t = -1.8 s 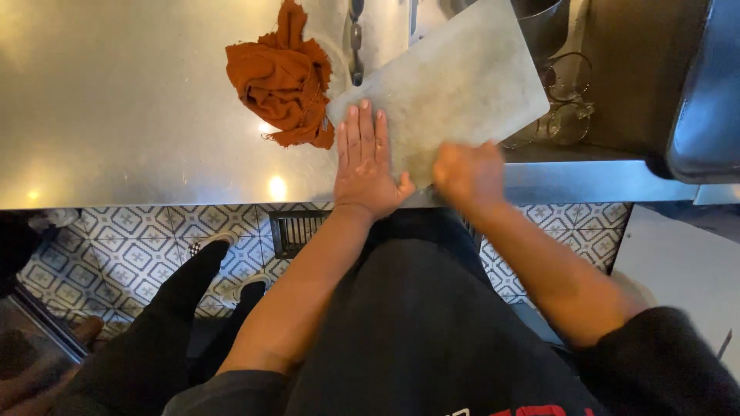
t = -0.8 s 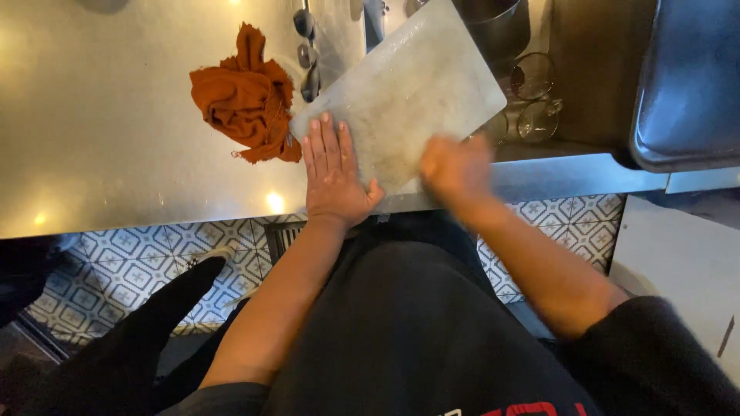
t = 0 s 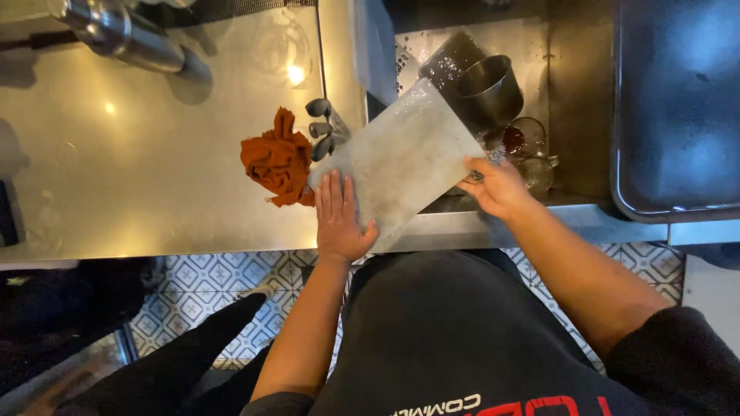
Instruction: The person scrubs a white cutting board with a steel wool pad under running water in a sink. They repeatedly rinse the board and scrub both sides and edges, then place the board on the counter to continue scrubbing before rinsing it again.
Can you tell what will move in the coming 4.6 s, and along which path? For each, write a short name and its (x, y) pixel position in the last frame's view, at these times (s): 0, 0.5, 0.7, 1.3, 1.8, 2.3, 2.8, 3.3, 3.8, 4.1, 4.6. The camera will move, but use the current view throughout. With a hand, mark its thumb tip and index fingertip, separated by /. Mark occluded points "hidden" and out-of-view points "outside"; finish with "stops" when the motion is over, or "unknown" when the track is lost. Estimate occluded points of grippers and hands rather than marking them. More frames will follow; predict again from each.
white cutting board: (399, 162) (485, 73) (506, 89) (453, 93) (503, 70) (516, 78) (518, 71) (475, 66) (403, 155) (382, 187) (380, 202)
steel wool pad: (476, 173) outside (553, 18) outside outside (585, 76) (592, 69) (522, 25) (491, 116) (442, 171) (404, 204)
left hand: (374, 220)/(349, 176) (396, 165)/(364, 119) (439, 123)/(417, 76) (386, 84)/(392, 89) (418, 55)/(421, 57) (492, 41)/(475, 23) (489, 25)/(478, 15) (445, 51)/(431, 49) (360, 188)/(361, 184) (345, 229)/(343, 219) (348, 237)/(317, 202)
right hand: (466, 157)/(468, 147) (563, 29)/(579, 10) (519, 50)/(525, 31) outside (531, 2)/outside (560, 82)/(572, 77) (561, 76)/(576, 70) (505, 36)/(511, 23) (502, 123)/(504, 102) (441, 178)/(443, 156) (402, 215)/(403, 195)

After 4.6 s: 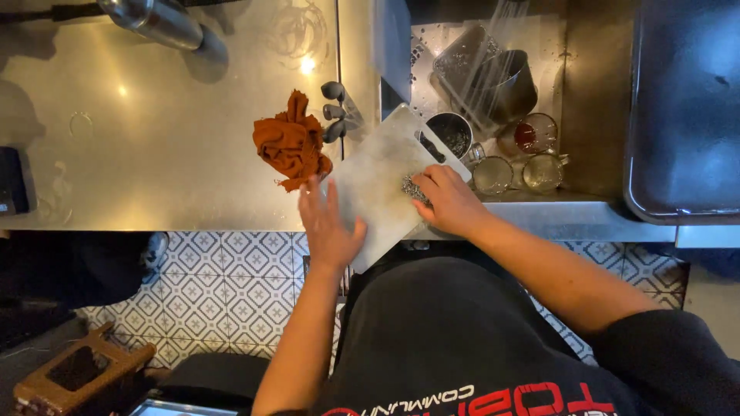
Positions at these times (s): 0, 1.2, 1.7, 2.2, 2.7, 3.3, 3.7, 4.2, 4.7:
white cutting board: (391, 185) (366, 181) (375, 194) (380, 191) (375, 196) (373, 190) stops
steel wool pad: (415, 188) hidden hidden (354, 122) (358, 143) (362, 167) (365, 183) hidden hidden
left hand: (357, 218)/(329, 180) (365, 214)/(321, 168) (382, 227)/(327, 200) stops
right hand: (412, 200)/(414, 180) (383, 127)/(390, 128) (358, 170)/(366, 169) (361, 131)/(370, 128) (354, 170)/(364, 169) (370, 159)/(380, 158) (367, 185)/(375, 184) (366, 144)/(376, 142) (364, 180)/(371, 181)

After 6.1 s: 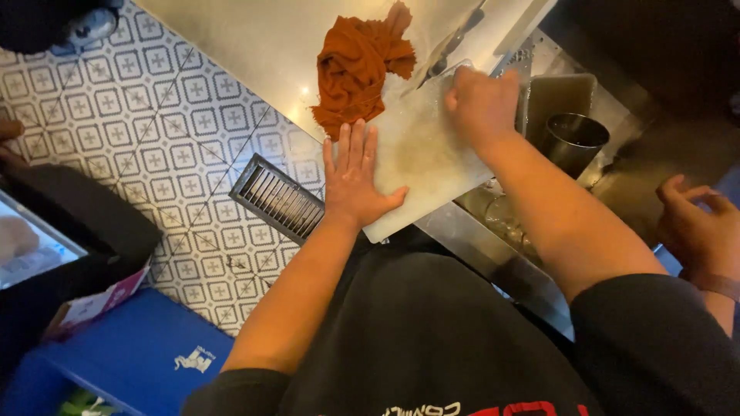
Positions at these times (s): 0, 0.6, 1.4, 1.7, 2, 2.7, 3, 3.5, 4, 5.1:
white cutting board: (428, 153) (432, 152) (434, 150) (434, 148) (432, 146) (436, 156) (440, 150) (437, 183) (439, 194) (436, 191)
left hand: (409, 190)/(375, 127) (410, 190)/(376, 127) (409, 188)/(376, 126) (408, 190)/(377, 126) (410, 192)/(379, 125) (405, 194)/(378, 127) (414, 200)/(385, 142) (383, 249)/(393, 225) (390, 218)/(412, 127) (383, 220)/(413, 131)
right hand: (446, 101)/(453, 107) (423, 129)/(433, 133) (441, 112)/(441, 113) (439, 104)/(443, 108) (432, 102)/(441, 107) (503, 132)/(511, 142) (472, 179)/(484, 178) (454, 178)/(467, 177) (395, 177)/(401, 183) (447, 180)/(448, 191)

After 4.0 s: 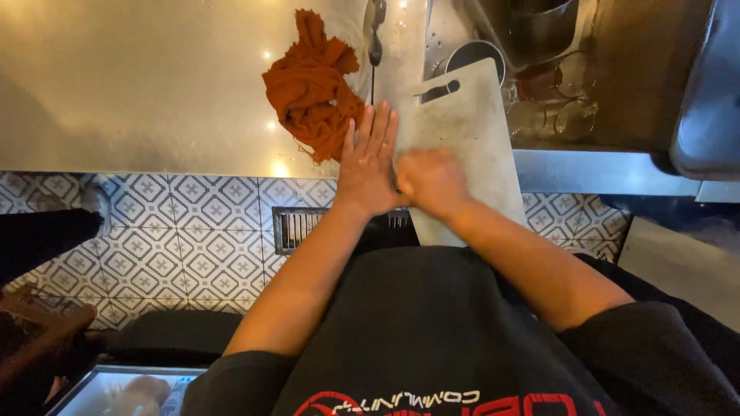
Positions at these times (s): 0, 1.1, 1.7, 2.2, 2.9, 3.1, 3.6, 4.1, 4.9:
right hand: (408, 165)/(416, 167) (454, 134)/(462, 143) (473, 102)/(473, 109) (439, 127)/(438, 133) (448, 101)/(461, 105) (408, 142)/(419, 144) (481, 93)/(490, 92) (456, 139)/(467, 150) (464, 116)/(472, 124)

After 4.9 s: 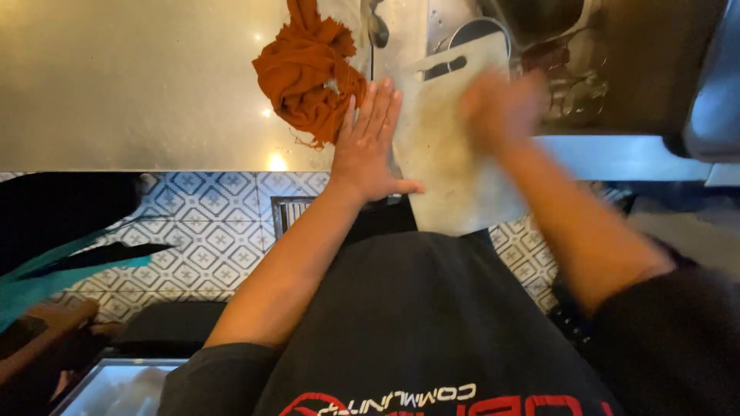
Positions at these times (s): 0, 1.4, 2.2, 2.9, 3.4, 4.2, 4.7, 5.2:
white cutting board: (458, 136) (457, 132) (545, 80) outside outside outside outside outside
steel wool pad: hidden hidden (570, 75) outside outside outside outside outside
left hand: (426, 195)/(399, 95) (428, 192)/(397, 91) (500, 143)/(467, 39) outside outside outside outside outside
right hand: (471, 98)/(479, 107) (428, 92)/(439, 103) (587, 47)/(587, 70) outside outside outside outside outside

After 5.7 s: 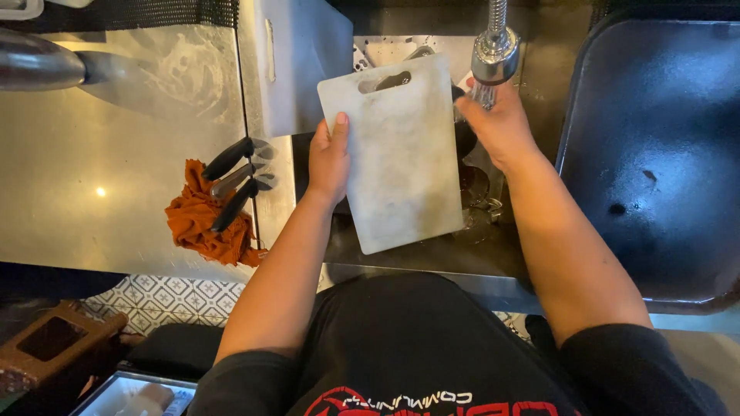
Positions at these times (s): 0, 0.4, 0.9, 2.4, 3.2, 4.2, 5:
white cutting board: (394, 155) (402, 164) (423, 176) (441, 229) (184, 381) (181, 360) (179, 368)
steel wool pad: (482, 96) (476, 119) (495, 162) (537, 232) (222, 372) (206, 374) (211, 385)
left hand: (342, 113)/(351, 117) (349, 114)/(352, 122) (362, 116)/(364, 123) (369, 227)/(362, 211) (165, 400)/(149, 404) (180, 388)/(156, 391) (177, 395)/(157, 398)
right hand: (462, 99)/(467, 87) (485, 101)/(481, 94) (466, 159)/(468, 143) (501, 238)/(502, 210) (214, 366)/(204, 366) (191, 364)/(180, 363) (189, 374)/(184, 371)

